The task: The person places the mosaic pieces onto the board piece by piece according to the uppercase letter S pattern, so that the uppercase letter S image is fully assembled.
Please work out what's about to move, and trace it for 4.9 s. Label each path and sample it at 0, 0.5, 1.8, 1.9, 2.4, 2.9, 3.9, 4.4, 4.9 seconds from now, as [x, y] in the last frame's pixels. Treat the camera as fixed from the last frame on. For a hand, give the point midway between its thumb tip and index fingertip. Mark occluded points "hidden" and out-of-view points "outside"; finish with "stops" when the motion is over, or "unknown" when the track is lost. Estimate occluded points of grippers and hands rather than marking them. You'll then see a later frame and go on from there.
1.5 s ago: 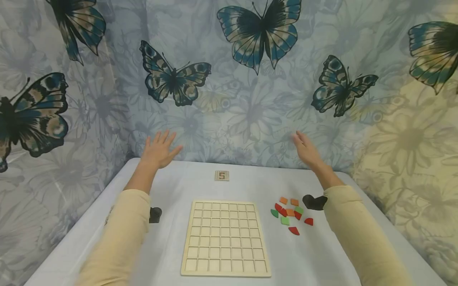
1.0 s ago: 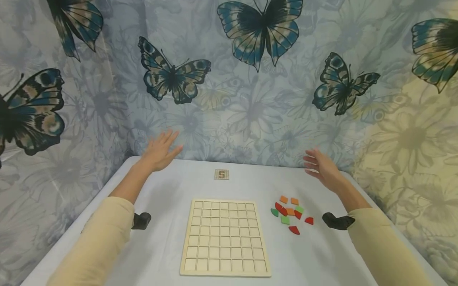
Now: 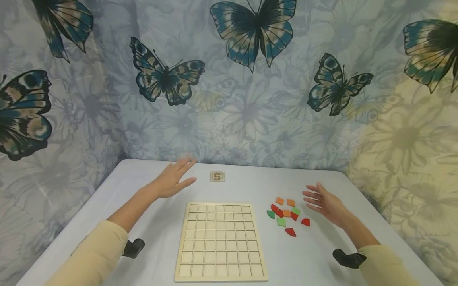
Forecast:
red quarter-circle tile: [291, 232] [291, 232] [291, 232] [291, 232] [291, 232] [291, 232] [292, 229] [290, 217] [278, 209]
left hand: [200, 170] [204, 189] [203, 214] unknown
right hand: [319, 185] [318, 194] [302, 210] [300, 212] [295, 220] [295, 228] [293, 230] [292, 220] [283, 208]

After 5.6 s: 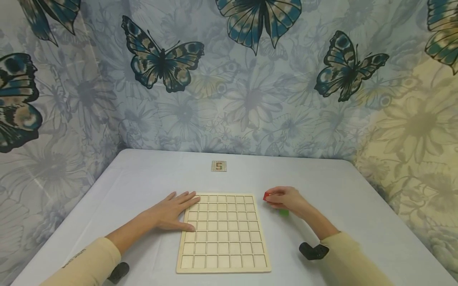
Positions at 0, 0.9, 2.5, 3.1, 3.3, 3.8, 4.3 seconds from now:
red quarter-circle tile: [266, 195] [243, 199] [232, 206] stops
right hand: [272, 197] [249, 200] [239, 204] [260, 186] [271, 183] [290, 184] [293, 191]

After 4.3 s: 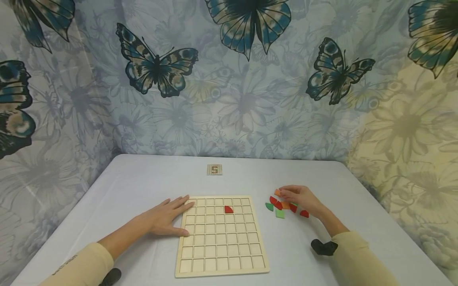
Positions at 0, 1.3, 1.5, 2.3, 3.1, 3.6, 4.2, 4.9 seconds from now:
orange square tile: [286, 205] [287, 202] [284, 200] [259, 193] [236, 195] [225, 199] [218, 203] [219, 204]
right hand: [288, 192] [289, 204] [287, 201] [264, 192] [241, 193] [231, 197] [223, 201] [223, 201]

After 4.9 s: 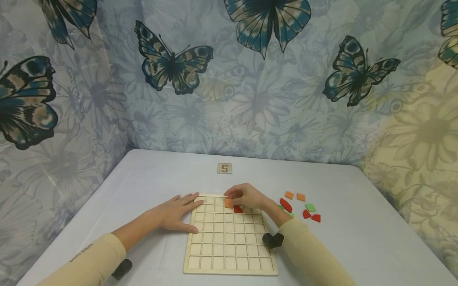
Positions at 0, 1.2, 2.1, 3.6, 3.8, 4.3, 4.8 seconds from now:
right hand: [233, 201] [233, 202] [238, 195] [294, 187] [302, 192] [316, 204] [320, 217]

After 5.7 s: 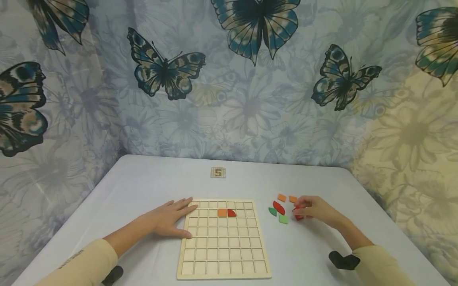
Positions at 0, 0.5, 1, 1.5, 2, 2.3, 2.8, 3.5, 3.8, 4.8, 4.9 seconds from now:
red quarter-circle tile: [298, 205] [276, 201] [260, 196] [241, 198] [225, 200] [218, 203] [214, 209] [214, 212] stops
right hand: [300, 210] [281, 203] [263, 197] [248, 195] [232, 198] [225, 201] [220, 207] [218, 205] [217, 203] [215, 200] [214, 199]

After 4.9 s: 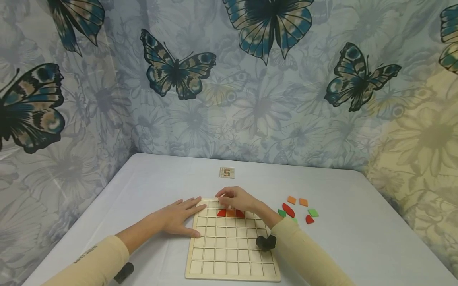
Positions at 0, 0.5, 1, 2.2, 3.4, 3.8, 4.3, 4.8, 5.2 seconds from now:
light green square tile: [313, 213] [313, 213] [313, 213] [313, 213] [313, 213] [313, 213] [313, 214] [314, 211] [312, 203]
right hand: [223, 200] [223, 200] [222, 204] [271, 185] [314, 196] [316, 207] [317, 213] [318, 213] [318, 205]

